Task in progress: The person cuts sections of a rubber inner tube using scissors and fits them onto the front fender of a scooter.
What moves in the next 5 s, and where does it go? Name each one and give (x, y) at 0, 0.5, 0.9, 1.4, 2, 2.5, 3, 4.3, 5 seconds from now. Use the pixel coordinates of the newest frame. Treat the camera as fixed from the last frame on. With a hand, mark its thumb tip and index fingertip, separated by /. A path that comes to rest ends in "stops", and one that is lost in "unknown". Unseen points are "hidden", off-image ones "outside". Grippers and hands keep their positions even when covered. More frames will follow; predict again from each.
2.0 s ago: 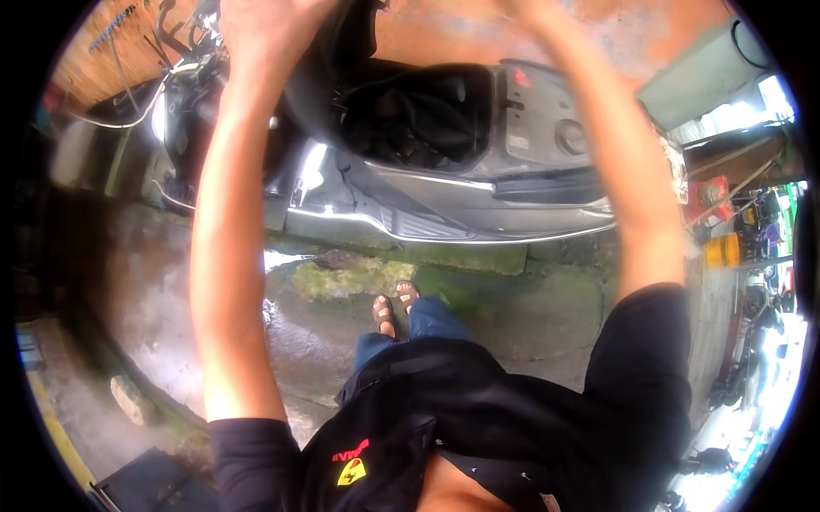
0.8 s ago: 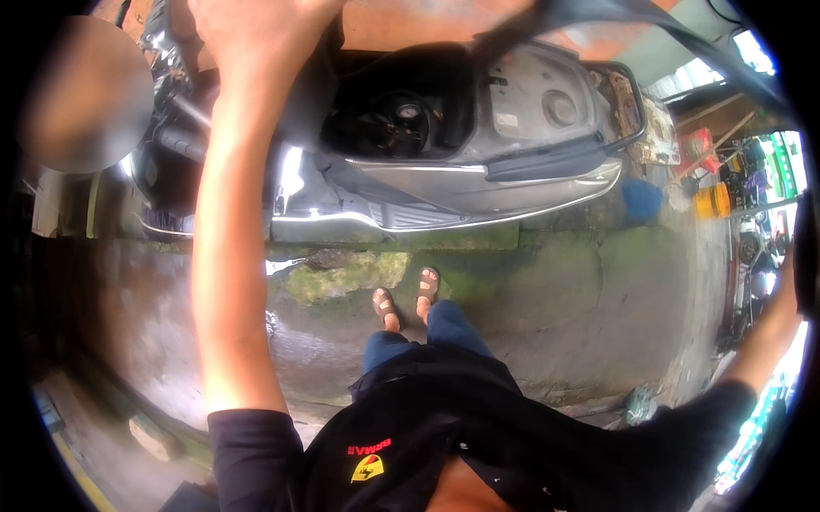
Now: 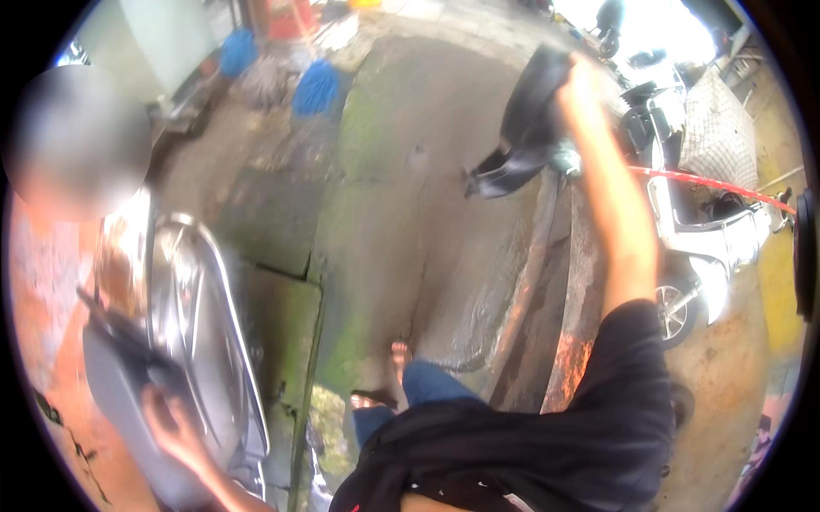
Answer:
long black rubber inner tube: (528, 122) (494, 56) (528, 98) (519, 13) outside outside (595, 5) (657, 48) (669, 70)
left hand: (177, 395)/(155, 384) (376, 168)/(383, 180) (389, 57)/(407, 66) outside outside outside outside (670, 33)/(669, 33) (674, 49)/(673, 50)
right hand: (569, 53)/(572, 55) outside (604, 4)/(597, 3) (609, 1)/(609, 2) (650, 19)/(649, 21) (645, 8)/(645, 10) (648, 20)/(648, 21) (684, 63)/(683, 63) (699, 91)/(699, 92)

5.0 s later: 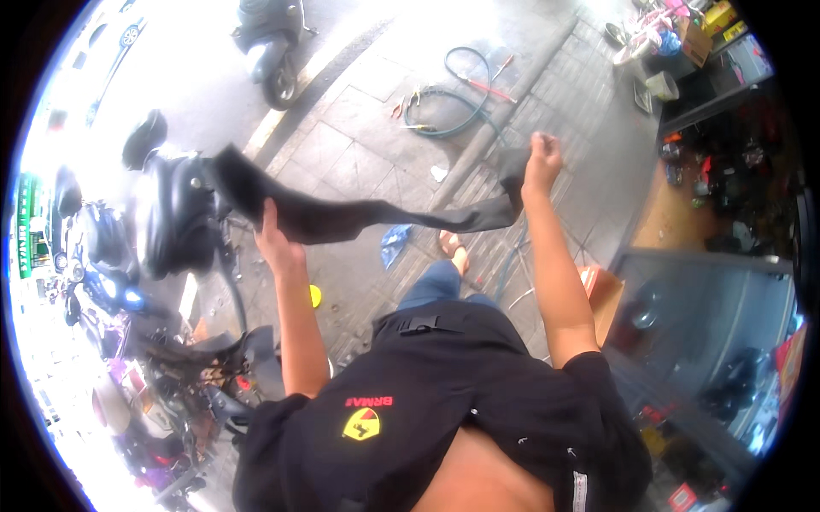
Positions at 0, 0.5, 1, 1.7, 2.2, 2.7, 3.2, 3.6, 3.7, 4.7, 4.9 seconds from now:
long black rubber inner tube: (372, 212) (392, 157) (449, 145) (456, 164) (401, 244) (330, 378) (298, 425) (298, 410) (291, 407) (307, 415) (313, 413)
black-handled scissors: hidden hidden hidden (449, 88) (419, 146) (347, 319) (302, 436) (293, 442) (296, 449) (323, 443) (330, 432)
left hand: (269, 201)/(268, 191) (291, 216)/(289, 223) (432, 176)/(429, 189) (448, 189)/(450, 198) (403, 270)/(403, 275) (321, 381)/(325, 379) (289, 429)/(293, 426) (290, 423)/(295, 418) (288, 426)/(292, 420) (287, 422)/(293, 418) (297, 420)/(298, 413)
right hand: (535, 133)/(532, 136) (445, 99)/(449, 101) (443, 102)/(443, 98) (450, 96)/(454, 100) (430, 151)/(427, 151) (354, 318)/(352, 311) (305, 440)/(308, 432) (291, 448)/(294, 435) (293, 455)/(299, 444) (319, 443)/(321, 440) (325, 437)/(327, 428)

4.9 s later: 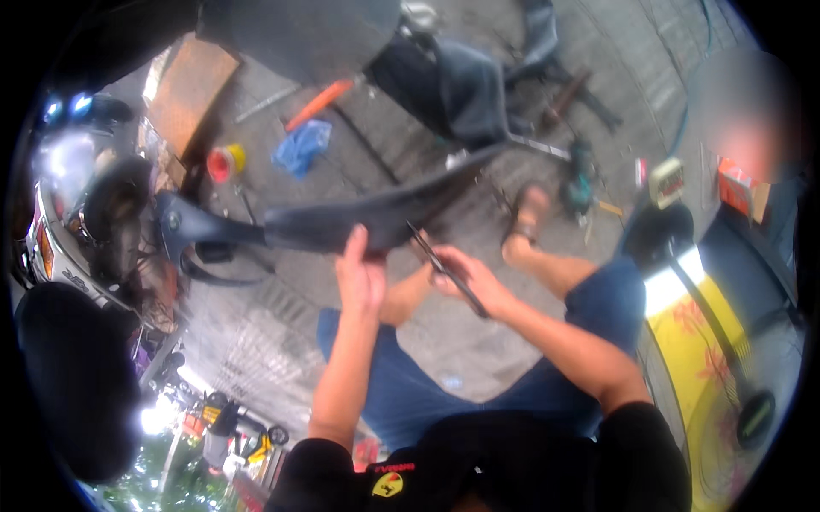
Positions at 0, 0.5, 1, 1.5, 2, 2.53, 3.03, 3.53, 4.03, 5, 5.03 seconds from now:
long black rubber inner tube: (429, 195) (435, 82) (452, 89) (458, 91) (452, 91) (447, 93) (439, 73) (505, 45) stops
black-handled scissors: (442, 266) (444, 176) (444, 184) (448, 174) (448, 172) (449, 162) (452, 141) (471, 88) (479, 176) (425, 218) (423, 216)
short black rubber piece: hidden hidden hidden hidden hidden hidden hidden (363, 144) (233, 152) (239, 177) (241, 177)
left hand: (358, 227)/(359, 210) (379, 128)/(381, 119) (403, 141)/(390, 124) (411, 143)/(394, 123) (411, 145)/(400, 135) (416, 158)/(413, 152) (420, 157)/(412, 156) (434, 185)/(409, 147) (207, 161)/(216, 119) (218, 179)/(227, 157) (222, 179)/(230, 158)
right hand: (432, 282)/(430, 257) (424, 188)/(416, 148) (425, 191)/(423, 173) (434, 181)/(430, 171) (433, 180)/(432, 170) (440, 176)/(434, 173) (443, 137)/(437, 151) (449, 119)/(425, 92) (483, 220)/(433, 173) (421, 229)/(405, 226) (419, 228)/(402, 226)

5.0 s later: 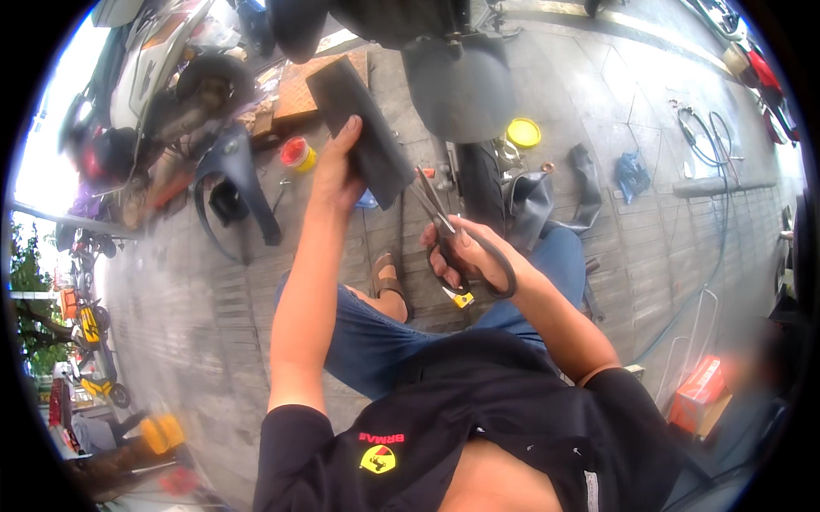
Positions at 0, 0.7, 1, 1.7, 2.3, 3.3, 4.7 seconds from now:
black-handled scissors: (454, 236) (454, 231) (448, 225) (452, 210) (461, 187) (509, 164) (464, 163)
short black rubber piece: (361, 132) (383, 139) (389, 148) (404, 165) (413, 173) (412, 182) (432, 183)
left hand: (356, 119)/(366, 117) (384, 133)/(387, 125) (394, 139)/(400, 137) (414, 162)/(420, 152) (421, 175)/(434, 172) (416, 173)/(423, 167) (433, 147)/(434, 133)
right hand: (454, 229)/(428, 244) (458, 218)/(429, 234) (456, 210)/(423, 226) (460, 189)/(438, 200) (472, 175)/(446, 180) (520, 138)/(495, 148) (433, 174)/(443, 141)

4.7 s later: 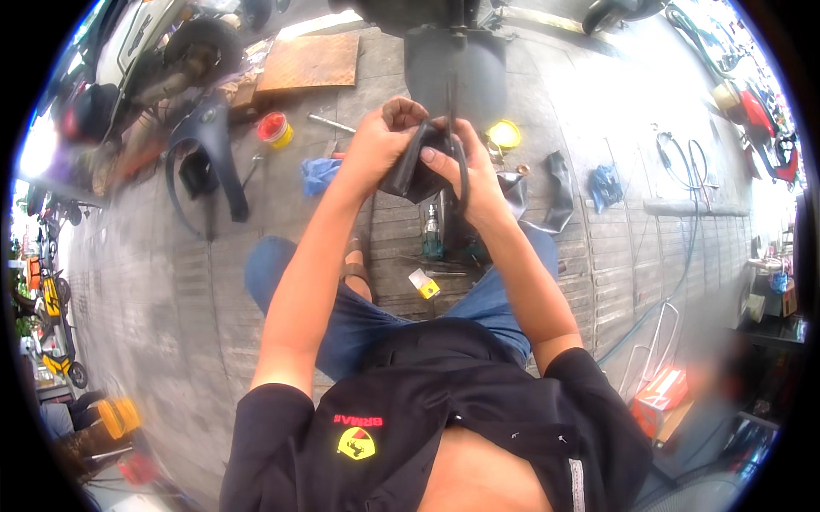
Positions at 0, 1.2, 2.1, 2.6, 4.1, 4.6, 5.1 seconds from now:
black-handled scissors: (455, 147) (482, 161) (494, 167) (497, 164) (494, 182) (506, 156) (504, 160)
short black rubber piece: (419, 164) (421, 163) (432, 176) (436, 174) (438, 187) (436, 174) (440, 150)
left hand: (425, 129)/(426, 116) (424, 149)/(425, 131) (439, 151)/(444, 137) (443, 145)/(447, 131) (448, 161)/(453, 152) (434, 151)/(436, 135) (385, 115)/(418, 126)
right hand: (424, 154)/(435, 124) (473, 190)/(485, 141) (483, 195)/(493, 153) (480, 191)/(492, 153) (481, 203)/(493, 170) (481, 166)/(489, 150) (467, 172)/(479, 138)

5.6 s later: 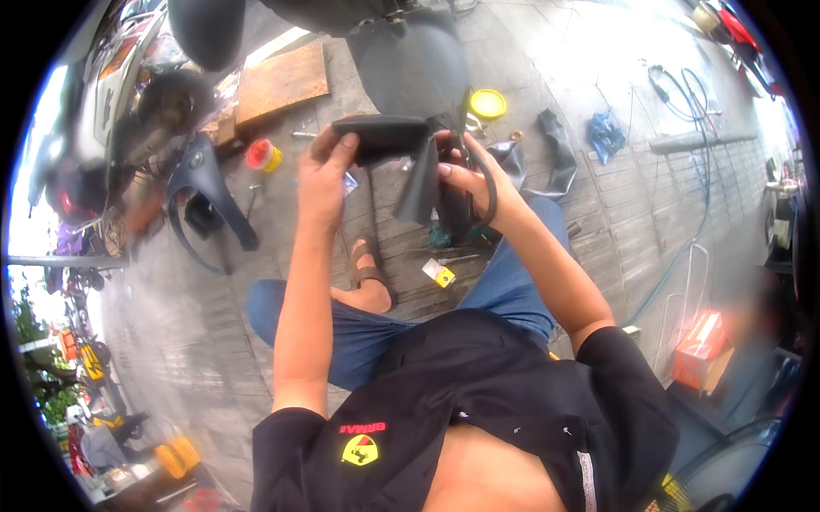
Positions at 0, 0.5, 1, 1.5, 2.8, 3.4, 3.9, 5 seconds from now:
black-handled scissors: (466, 160) (440, 172) (494, 143) (479, 132) (436, 196) (433, 202) (437, 208) (455, 187)
short black rubber piece: (404, 154) (388, 182) (406, 171) (408, 155) (367, 136) (358, 147) (350, 143) (374, 131)
left hand: (353, 136)/(356, 118) (374, 144)/(403, 140) (360, 167)/(372, 146) (393, 143)/(394, 130) (345, 112)/(357, 102) (369, 122)/(371, 103) (376, 124)/(371, 95) (327, 55)/(350, 50)
right hand: (440, 169)/(437, 142) (419, 186)/(415, 155) (461, 153)/(469, 127) (457, 139)/(465, 112) (445, 189)/(411, 208) (441, 199)/(412, 217) (442, 215)/(416, 221) (471, 172)/(431, 204)

